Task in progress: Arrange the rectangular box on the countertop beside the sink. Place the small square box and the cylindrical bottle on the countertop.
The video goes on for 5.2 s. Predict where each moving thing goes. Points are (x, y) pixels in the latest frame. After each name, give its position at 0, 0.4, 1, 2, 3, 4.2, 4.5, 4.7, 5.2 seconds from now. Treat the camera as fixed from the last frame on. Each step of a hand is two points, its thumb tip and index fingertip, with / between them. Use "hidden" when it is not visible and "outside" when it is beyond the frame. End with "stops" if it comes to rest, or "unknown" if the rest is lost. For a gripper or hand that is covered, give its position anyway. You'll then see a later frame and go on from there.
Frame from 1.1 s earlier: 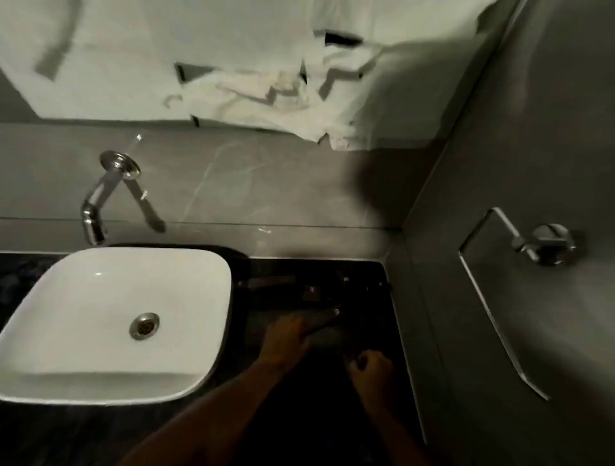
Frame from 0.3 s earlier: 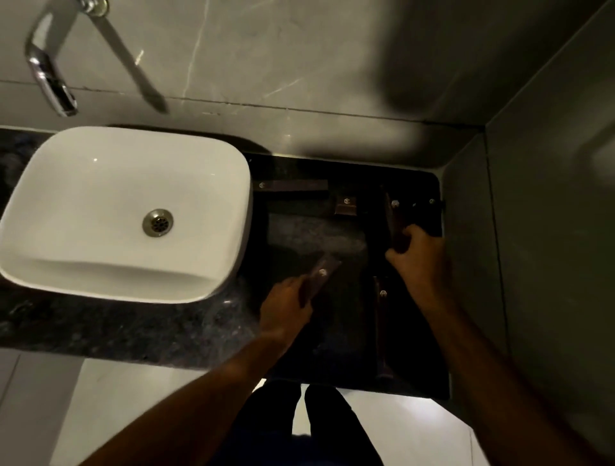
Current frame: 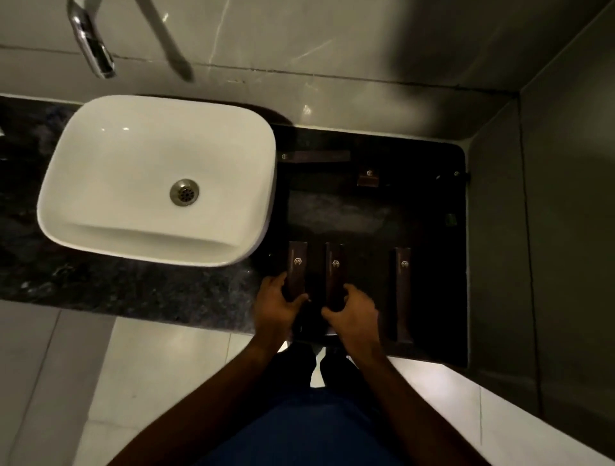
slim brown rectangular box: (314, 157) (314, 157) (317, 157) (386, 273) (388, 295) stops
slim brown rectangular box: (404, 293) (404, 293) (403, 285) (417, 296) stops
small dark cylindrical bottle: hidden hidden hidden (397, 182) (391, 183) (396, 226) stops
small dark cylindrical bottle: (451, 217) (451, 217) (451, 217) (451, 217) (448, 221) (412, 227) stops
left hand: (309, 297)/(291, 277) (306, 292)/(292, 270) (328, 179)/(328, 151) (390, 301)/(393, 254) (389, 193)/(378, 166) (394, 252)/(386, 224) (390, 272)/(375, 239) (390, 259)/(372, 228) (368, 194)/(372, 150)
right hand: (318, 312)/(333, 294) (309, 305)/(328, 287) (388, 288)/(414, 277) (405, 298)/(418, 291) (444, 229)/(460, 227) (404, 282)/(425, 270) (405, 289)/(417, 273) (403, 287)/(417, 272) (441, 183)/(459, 164)

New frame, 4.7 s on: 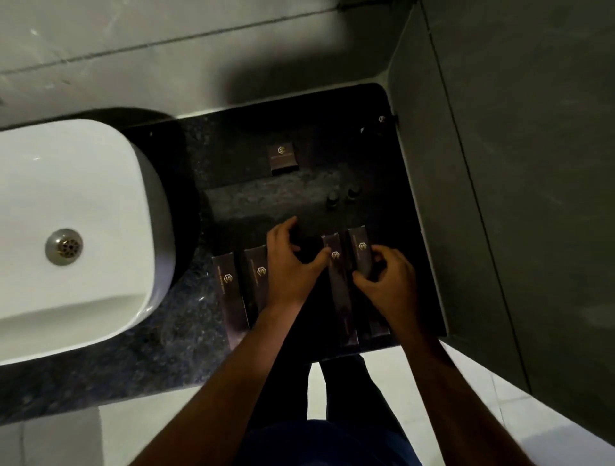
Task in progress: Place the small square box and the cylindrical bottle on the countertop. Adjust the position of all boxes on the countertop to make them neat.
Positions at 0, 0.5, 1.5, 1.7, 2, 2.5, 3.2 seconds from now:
small square brown box: (283, 158) (283, 158) (229, 202) (224, 203) stops
small square brown box: (384, 123) (381, 123) (257, 199) stops
left hand: (329, 250)/(299, 219) (285, 177)/(272, 122) (226, 217)/(222, 177) (221, 223)/(196, 158) (246, 288)/(211, 264) (245, 279)/(223, 258) (350, 307)/(342, 270)
right hand: (354, 275)/(367, 252) (366, 137)/(379, 107) (264, 222)/(252, 184) (266, 206)/(262, 152) (252, 301)/(272, 271) (253, 304)/(276, 274) (361, 294)/(373, 279)

